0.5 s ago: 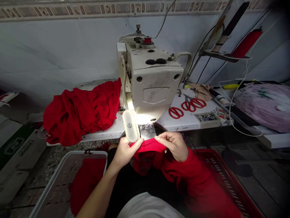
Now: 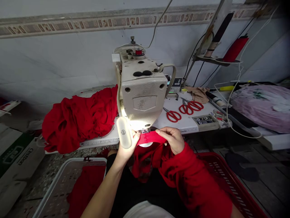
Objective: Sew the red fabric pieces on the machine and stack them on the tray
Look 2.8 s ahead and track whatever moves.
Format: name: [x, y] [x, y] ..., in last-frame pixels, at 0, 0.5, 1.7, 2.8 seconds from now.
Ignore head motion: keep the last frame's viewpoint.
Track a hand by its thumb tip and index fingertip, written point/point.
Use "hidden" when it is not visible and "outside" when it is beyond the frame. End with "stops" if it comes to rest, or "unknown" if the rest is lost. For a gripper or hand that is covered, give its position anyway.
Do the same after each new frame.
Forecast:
red fabric piece: [167, 157] [159, 162] [80, 120] hidden
red fabric piece: hidden hidden [161, 175] [165, 183]
right hand: [156, 131]/[157, 134] [157, 143]/[156, 143] [165, 184]/[161, 181] [114, 192]/[112, 184]

